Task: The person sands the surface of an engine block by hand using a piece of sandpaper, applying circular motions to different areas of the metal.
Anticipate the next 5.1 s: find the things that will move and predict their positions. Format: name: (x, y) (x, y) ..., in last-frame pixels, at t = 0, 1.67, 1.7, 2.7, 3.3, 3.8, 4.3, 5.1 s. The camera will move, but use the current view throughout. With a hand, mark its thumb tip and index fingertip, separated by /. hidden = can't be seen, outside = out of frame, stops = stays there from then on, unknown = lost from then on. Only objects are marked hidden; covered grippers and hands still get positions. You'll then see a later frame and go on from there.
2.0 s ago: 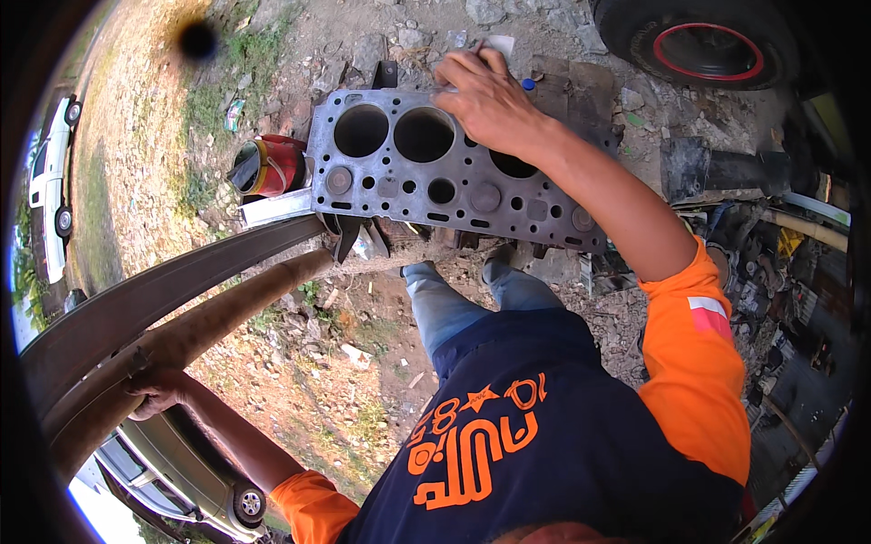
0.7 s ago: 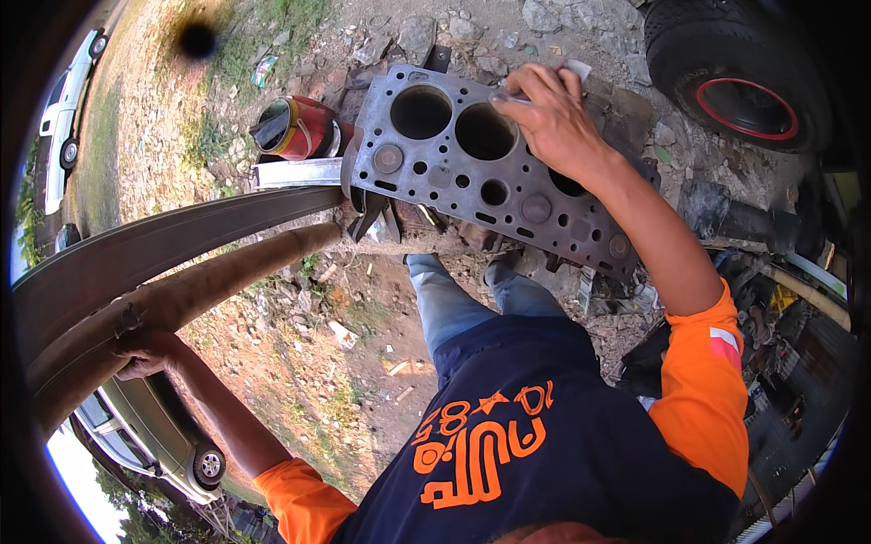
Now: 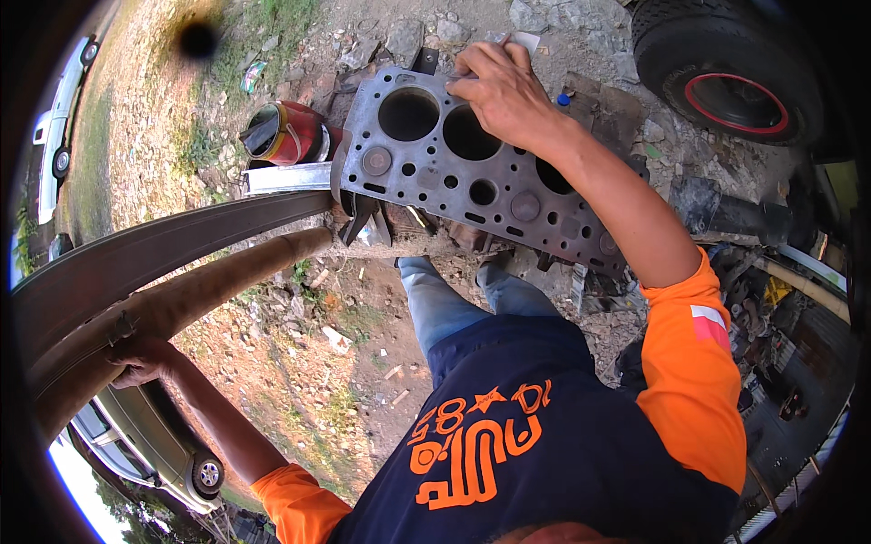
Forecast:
gray folded sandpaper: (501, 53) (547, 69) (560, 80) (578, 89) (566, 81) (545, 69) (562, 81) (544, 68)
right hand: (478, 95)/(459, 91) (519, 110)/(505, 103) (525, 114)/(511, 107) (544, 122)/(527, 112) (536, 119)/(518, 110) (525, 114)/(503, 102) (528, 115)/(508, 107) (518, 103)/(497, 95)

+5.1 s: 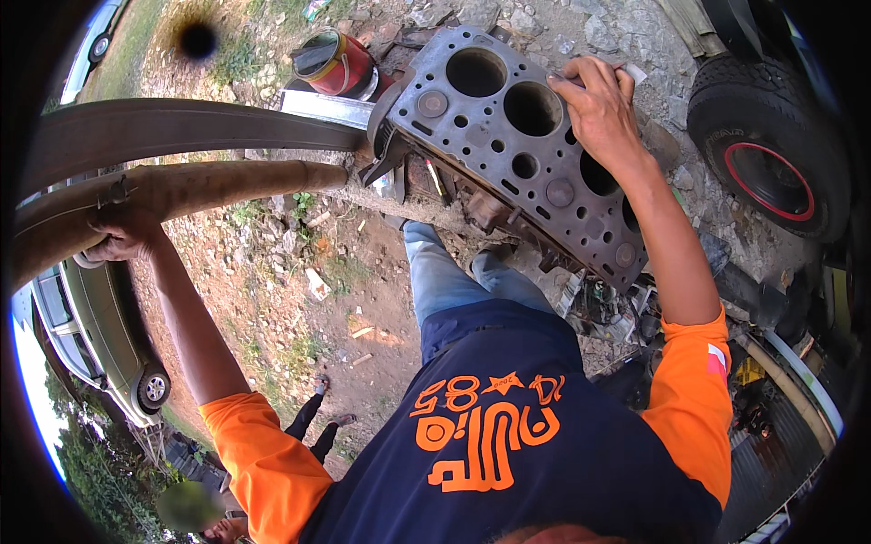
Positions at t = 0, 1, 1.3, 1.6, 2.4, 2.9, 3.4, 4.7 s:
gray folded sandpaper: (610, 76) (637, 128) (645, 133) (607, 108) (611, 103) (630, 113) (625, 115) (618, 102)
left hand: (90, 210)/(80, 242) (86, 217)/(87, 207) (189, 184)/(162, 178) (426, 91)/(403, 64) (442, 54)/(409, 65) (430, 56)/(392, 71) (432, 58)/(391, 76) (443, 65)/(418, 32)
right hand: (576, 99)/(559, 86) (615, 135)/(602, 120) (623, 140)/(614, 124) (592, 124)/(582, 105) (591, 122)/(585, 104) (586, 123)/(579, 107) (589, 133)/(582, 113) (574, 120)/(567, 101)

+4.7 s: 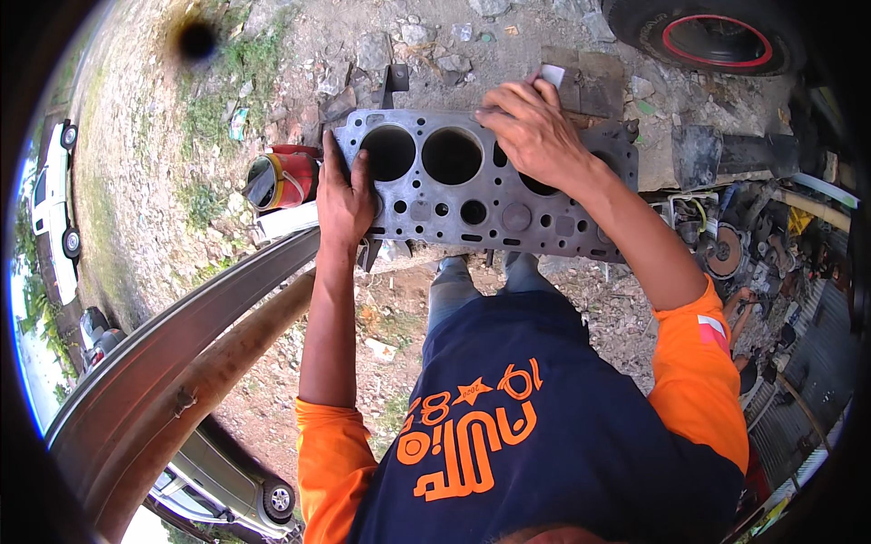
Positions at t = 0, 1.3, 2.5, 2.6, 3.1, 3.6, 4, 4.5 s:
gray folded sandpaper: (528, 88) (528, 87) (592, 114) (572, 106) (579, 115) (596, 112) stops
left hand: (362, 155)/(325, 134) (354, 154)/(337, 129) (347, 154)/(334, 132) stops
right hand: (499, 131)/(482, 119) (508, 134)/(495, 123) (550, 146)/(544, 135) (536, 144)/(530, 133) (542, 148)/(534, 136) (561, 145)/(553, 133) stops

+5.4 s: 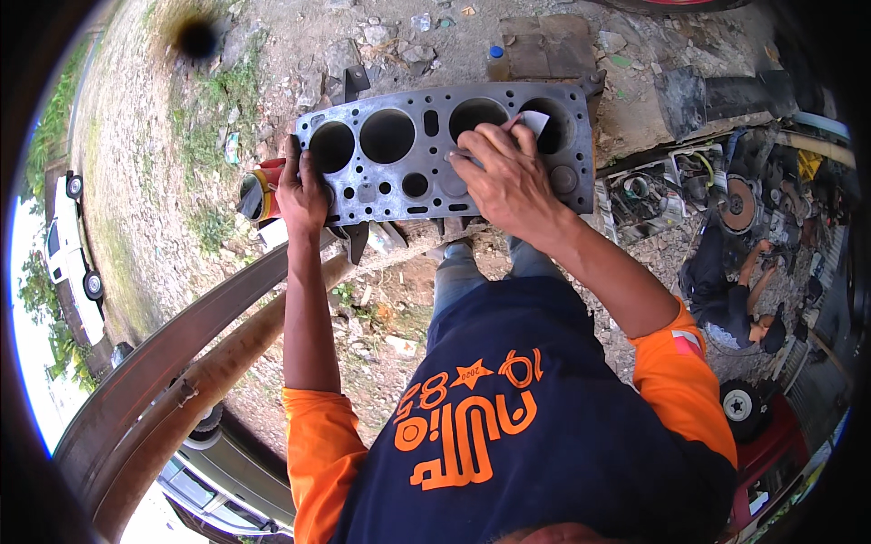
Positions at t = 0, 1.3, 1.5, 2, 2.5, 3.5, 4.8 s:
gray folded sandpaper: (509, 133) (466, 94) (464, 85) (407, 73) (402, 173) (557, 251) (533, 218)
left hand: (303, 155)/(291, 141) (312, 155)/(300, 140) (312, 153)/(298, 138) (309, 152)/(301, 136) (301, 151)/(293, 134) (357, 146)/(330, 111) (397, 193)/(372, 135)
right hand: (477, 175)/(464, 157) (430, 131)/(420, 116) (428, 122)/(419, 107) (377, 120)/(370, 113) (374, 216)/(373, 203) (548, 238)/(559, 231) (510, 201)/(517, 194)

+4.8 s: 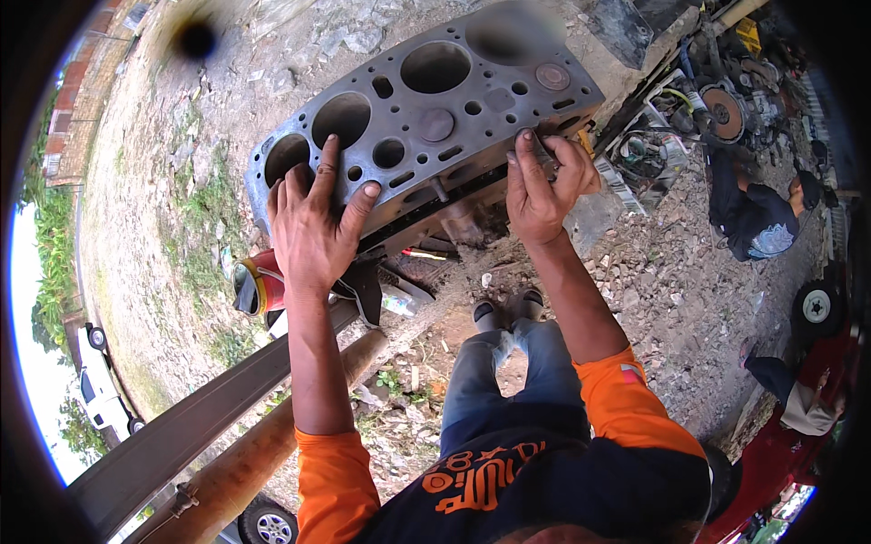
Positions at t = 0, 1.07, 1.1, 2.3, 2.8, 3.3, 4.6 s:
gray folded sandpaper: (547, 158) (521, 120) (500, 127) (507, 129) (514, 136) (494, 140) (492, 136)
left hand: (377, 190)/(328, 139) (361, 172)/(319, 150) (361, 171)/(319, 150) (363, 160)/(319, 142) (358, 154)/(312, 141) (361, 156)/(310, 143) (345, 146)/(272, 129)
right hand: (513, 155)/(515, 135) (489, 121)/(493, 116) (495, 120)/(499, 117) (480, 130)/(479, 133) (496, 134)/(479, 141) (483, 145)/(464, 141) (483, 140)/(466, 145)

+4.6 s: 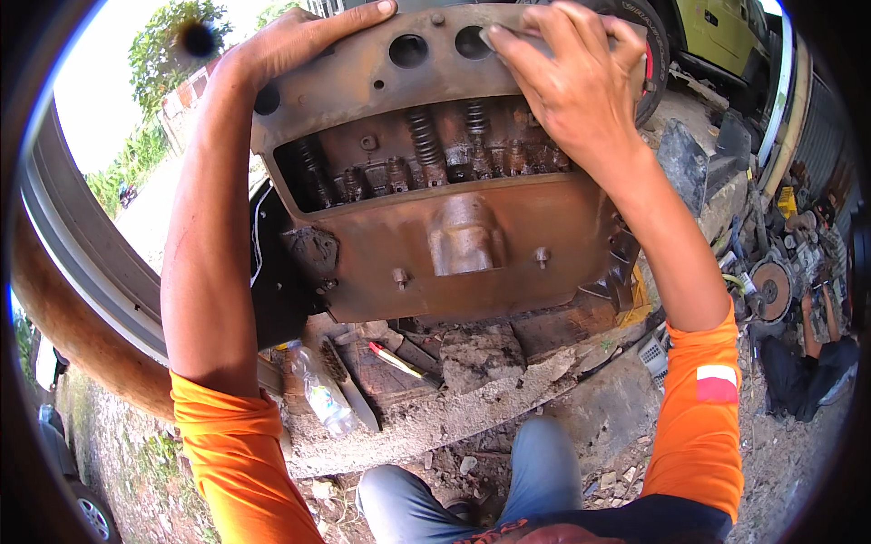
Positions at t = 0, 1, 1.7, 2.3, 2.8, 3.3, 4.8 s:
gray folded sandpaper: (528, 45) (542, 87) (554, 69) (569, 61) (560, 58) (555, 93) (541, 72)
left hand: (377, 20)/(331, 45) (380, 17)/(339, 40) (386, 16)/(344, 43) (391, 15)/(345, 41) (388, 12)/(352, 40) (380, 15)/(343, 40) (397, 2)/(330, 43)
right hand: (520, 66)/(496, 39) (519, 94)/(509, 70) (518, 95)/(509, 64) (521, 75)/(514, 45) (495, 80)/(498, 50) (504, 101)/(505, 68) (504, 98)/(493, 63)

